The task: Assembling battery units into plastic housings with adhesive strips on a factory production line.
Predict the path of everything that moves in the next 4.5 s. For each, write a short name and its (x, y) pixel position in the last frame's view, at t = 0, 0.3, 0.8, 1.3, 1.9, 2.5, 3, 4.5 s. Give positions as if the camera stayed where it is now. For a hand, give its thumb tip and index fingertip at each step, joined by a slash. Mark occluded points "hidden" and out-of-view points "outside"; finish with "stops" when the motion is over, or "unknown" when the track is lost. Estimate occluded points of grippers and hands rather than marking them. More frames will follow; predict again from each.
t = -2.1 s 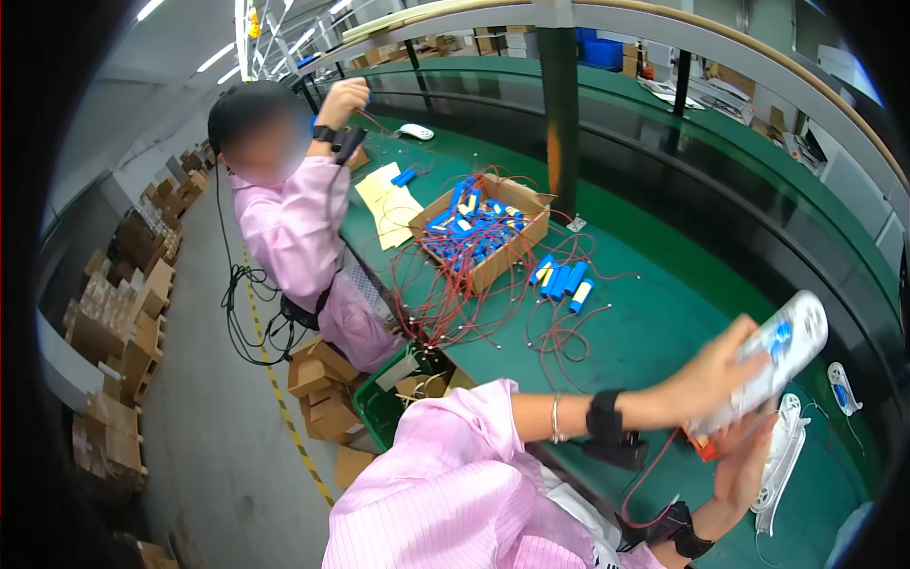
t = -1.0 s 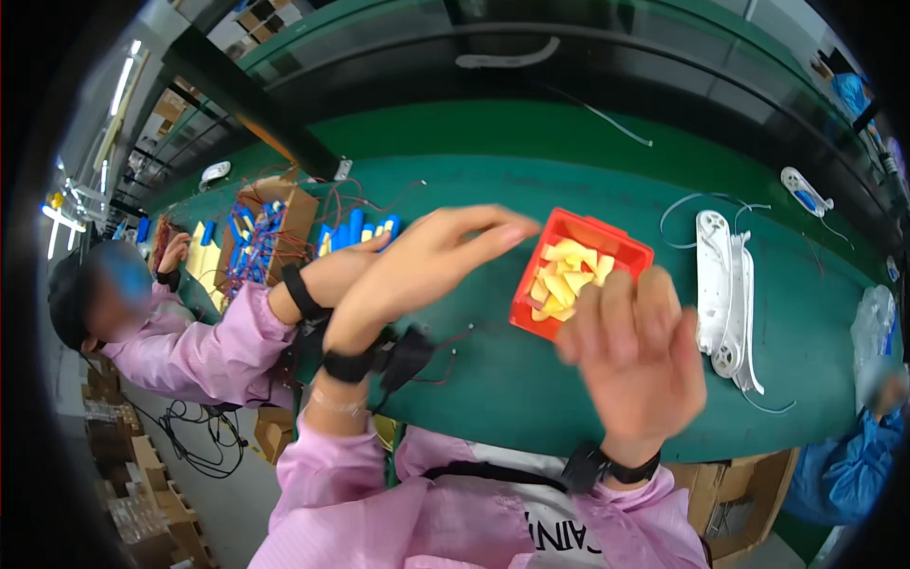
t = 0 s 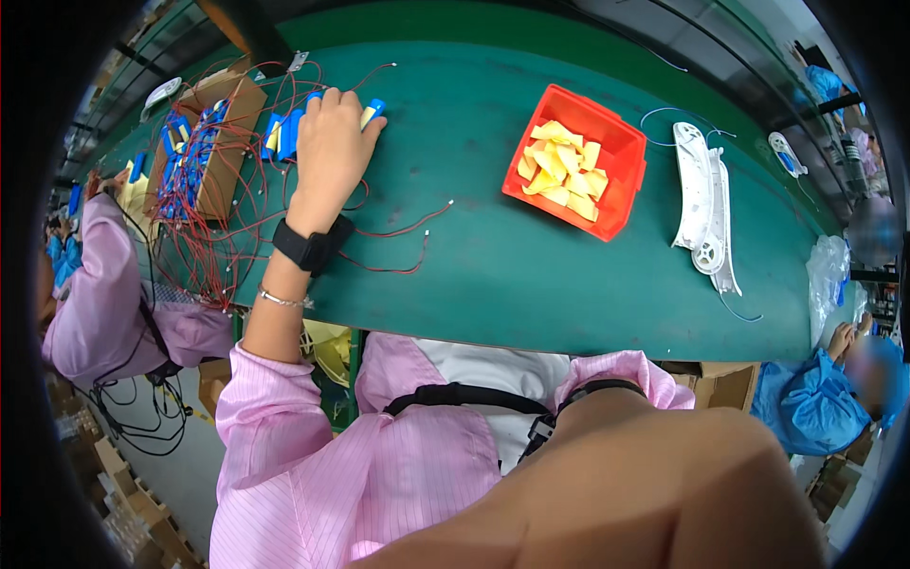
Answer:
white plastic housing: (691, 185) (691, 185) (691, 185) (691, 185) (691, 185) (691, 185) (691, 185) (768, 161)
blue battery with red wire: (370, 115) (210, 68) (651, 233) (663, 256) (665, 245) (684, 212) (827, 329) (818, 234)
yellow adhesive backing strip: (367, 117) (449, 135) (666, 227) (670, 251) (660, 235) (672, 195) (566, 182) hidden
left hand: (377, 117)/(358, 111) (205, 53)/(213, 39) (650, 218)/(672, 179) (672, 229)/(668, 217) (653, 224)/(648, 213) (661, 181)/(658, 186) (564, 175)/(551, 171) (709, 157)/(719, 151)
right hand: (660, 437)/(613, 475) (739, 355)/(683, 337) (674, 236)/(660, 209) (663, 255)/(668, 219) (643, 250)/(662, 206) (705, 213)/(675, 169) (832, 352)/(836, 308) (731, 236)/(745, 207)

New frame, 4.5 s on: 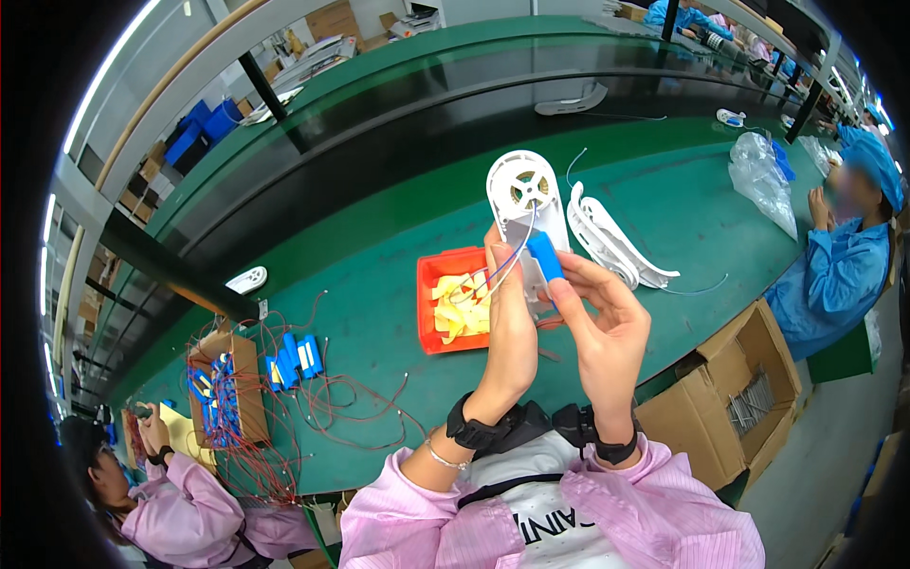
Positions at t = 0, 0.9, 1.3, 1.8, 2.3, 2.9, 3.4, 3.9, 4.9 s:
white plastic housing: (528, 220) (504, 222) (546, 264) (565, 216) (401, 159) (579, 110) stops
blue battery with red wire: (546, 260) (511, 249) (537, 273) (552, 209) (387, 163) (572, 112) stops
blue battery with red wire: hidden hidden hidden (307, 349) (307, 349) (301, 347) (221, 354) (368, 339) (543, 266)
yellow adhesive backing strip: hidden hidden hidden hidden hidden hidden (295, 308) (427, 302) (493, 291)
left hand: (499, 254)/(525, 227) (485, 259)/(520, 228) (535, 291)/(530, 251) (561, 231)/(552, 202) (436, 156)/(419, 157) (333, 348)/(309, 347) (313, 307)/(291, 309) (445, 316)/(420, 278) (502, 287)/(494, 285)
right hand: (555, 288)/(560, 254) (530, 290)/(533, 264) (552, 269)/(548, 222) (598, 212)/(576, 181) (562, 229)/(550, 201) (559, 226)/(542, 219) (461, 266)/(446, 252) (479, 265)/(456, 252) (528, 294)/(523, 265)

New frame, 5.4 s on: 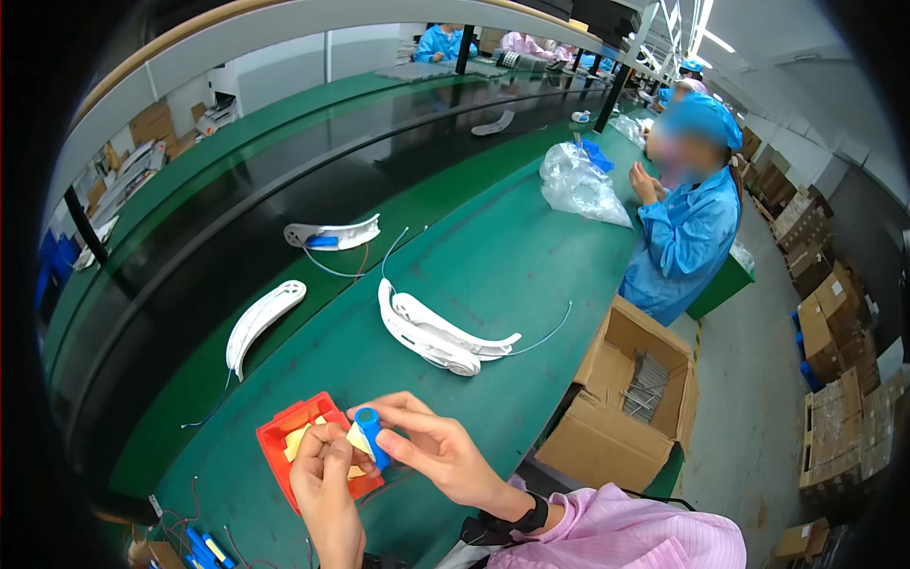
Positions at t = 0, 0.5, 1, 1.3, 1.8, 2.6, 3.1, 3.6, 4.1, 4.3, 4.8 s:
white plastic housing: (263, 320) (263, 320) (306, 276) (269, 242) (165, 380) (147, 437) (128, 471) (174, 445) (163, 408) (196, 368) (145, 392)
blue battery with red wire: (374, 437) (383, 394) (457, 363) (405, 343) (135, 502) (141, 530) hidden (166, 513) (141, 483) (159, 442) (168, 367)
yellow adhesive backing strip: (358, 438) (316, 435) hidden hidden hidden hidden hidden hidden hidden hidden hidden
left hand: (342, 431)/(354, 434) (301, 433)/(307, 432) (310, 271)/(293, 269) (255, 240)/(255, 238) (143, 361)/(175, 328) (144, 391)/(174, 335) (135, 407)/(157, 342) (146, 397)/(168, 355) (182, 387)/(169, 370) (176, 355)/(171, 331) (166, 353)/(180, 344)
right hand: (383, 440)/(359, 404) (420, 383)/(393, 349) (478, 351)/(451, 325) (435, 316)/(409, 292) (194, 395)/(191, 360) (201, 416)/(195, 389) (207, 423)/(191, 393) (234, 385)/(236, 352) (242, 388)/(237, 358) (275, 361)/(277, 323) (329, 315)/(326, 281)

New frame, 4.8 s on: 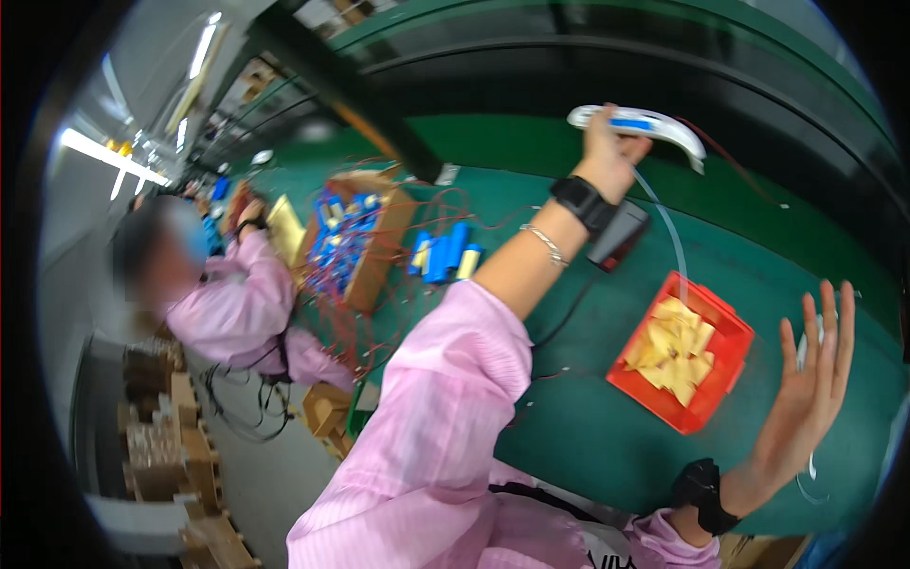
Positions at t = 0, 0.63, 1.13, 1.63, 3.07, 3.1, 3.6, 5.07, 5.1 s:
white plastic housing: (640, 125) (890, 287) stops
white plastic housing: (786, 464) (786, 464) (786, 464) (786, 464) (786, 464) (786, 464) (786, 464) (807, 420) (801, 416)
blue battery with red wire: (468, 263) (468, 263) (276, 246) (603, 414) (671, 430) (675, 429) (708, 430) (793, 491) (788, 483)
yellow adhesive backing strip: (468, 263) (468, 263) hidden hidden (681, 394) (681, 396) (704, 417) hidden hidden
left hand: (610, 104)/(627, 114) (469, 226)/(453, 225) (245, 235)/(320, 178) (583, 416)/(601, 375) (670, 406)/(658, 401) (674, 404)/(664, 401) (703, 406)/(702, 400) (805, 376)/(818, 399) (791, 379)/(811, 397)
right hand: (843, 332)/(847, 289) (821, 323)/(816, 293) (793, 359)/(785, 309) (633, 408)/(612, 344) (677, 421)/(685, 384) (682, 423)/(690, 385) (710, 432)/(723, 392) (776, 490)/(815, 456) (774, 479)/(811, 448)

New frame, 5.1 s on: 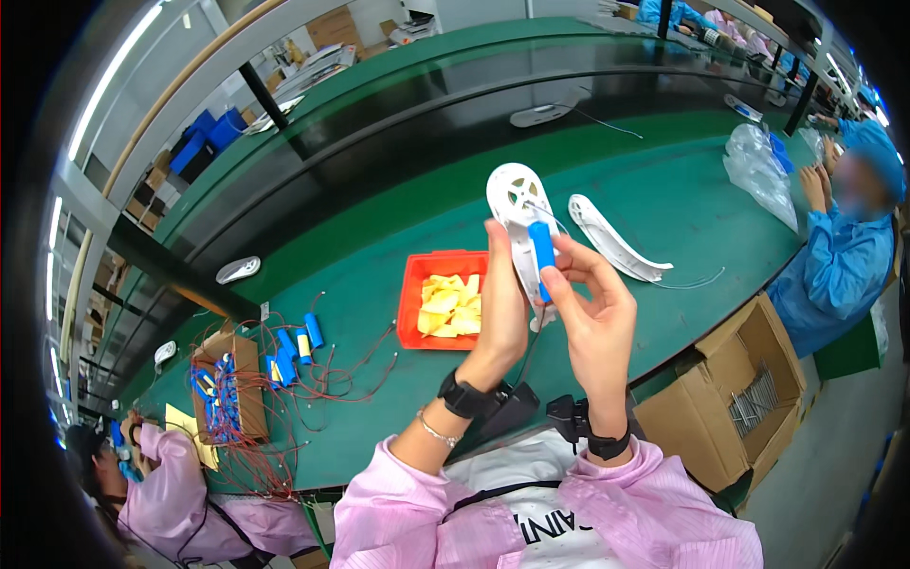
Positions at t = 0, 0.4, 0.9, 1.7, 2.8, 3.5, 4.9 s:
white plastic housing: (523, 232) (516, 241) (508, 256) (523, 175) (587, 123) stops
blue battery with red wire: (543, 260) (531, 275) (518, 280) (506, 149) (587, 126) stops
blue battery with red wire: (314, 330) (314, 330) (314, 330) (314, 330) (308, 321) (462, 238) (491, 304)
yellow adhesive backing strip: hidden hidden hidden hidden hidden (465, 239) (484, 306)
left hand: (482, 223)/(543, 222) (466, 239)/(526, 230) (451, 239)/(513, 237) (501, 147)/(519, 154) (323, 320)/(302, 324) (405, 324)/(382, 283) (470, 310)/(467, 298)
right hand: (548, 275)/(557, 235) (525, 286)/(527, 263) (513, 293)/(512, 273) (563, 221)/(552, 183) (528, 221)/(514, 218) (481, 231)/(463, 215) (489, 321)/(495, 280)

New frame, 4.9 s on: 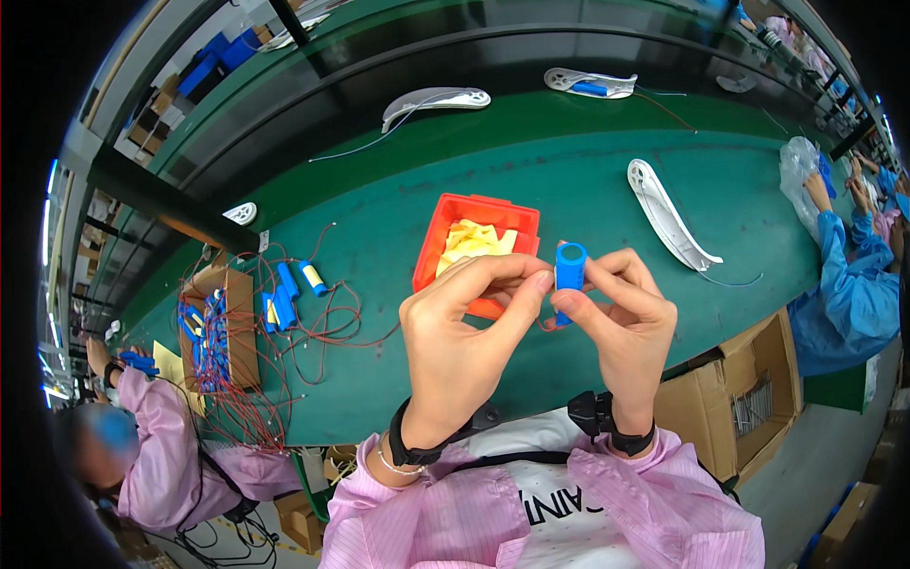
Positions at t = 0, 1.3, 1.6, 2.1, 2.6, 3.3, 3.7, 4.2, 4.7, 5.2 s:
white plastic housing: (434, 101) (434, 101) (434, 101) (551, 93) (618, 22) (498, 65) (566, 108) (654, 105) (500, 52) (507, 57)
blue battery with red wire: (569, 282) (565, 250) (686, 171) (667, 165) (698, 41) (499, 88) (541, 110) (638, 95) (490, 46) hidden
yellow adhesive backing strip: (553, 279) (530, 255) (459, 227) hidden hidden hidden hidden hidden hidden hidden
left hand: (537, 282)/(534, 265) (516, 238)/(523, 243) (460, 209)/(449, 218) (540, 102)/(527, 97) (545, 40)/(575, 67) (481, 150)/(507, 116) (537, 172)/(540, 150) (618, 125)/(607, 125) (518, 50)/(499, 46) (321, 269)/(299, 274)
right hand: (554, 297)/(569, 248) (551, 265)/(548, 228) (692, 178)/(664, 154) (659, 183)/(637, 158) (634, 83)/(632, 68) (520, 135)/(524, 110) (604, 130)/(627, 82) (634, 94)/(637, 84) (646, 107)/(661, 100) (598, 102)/(586, 90)

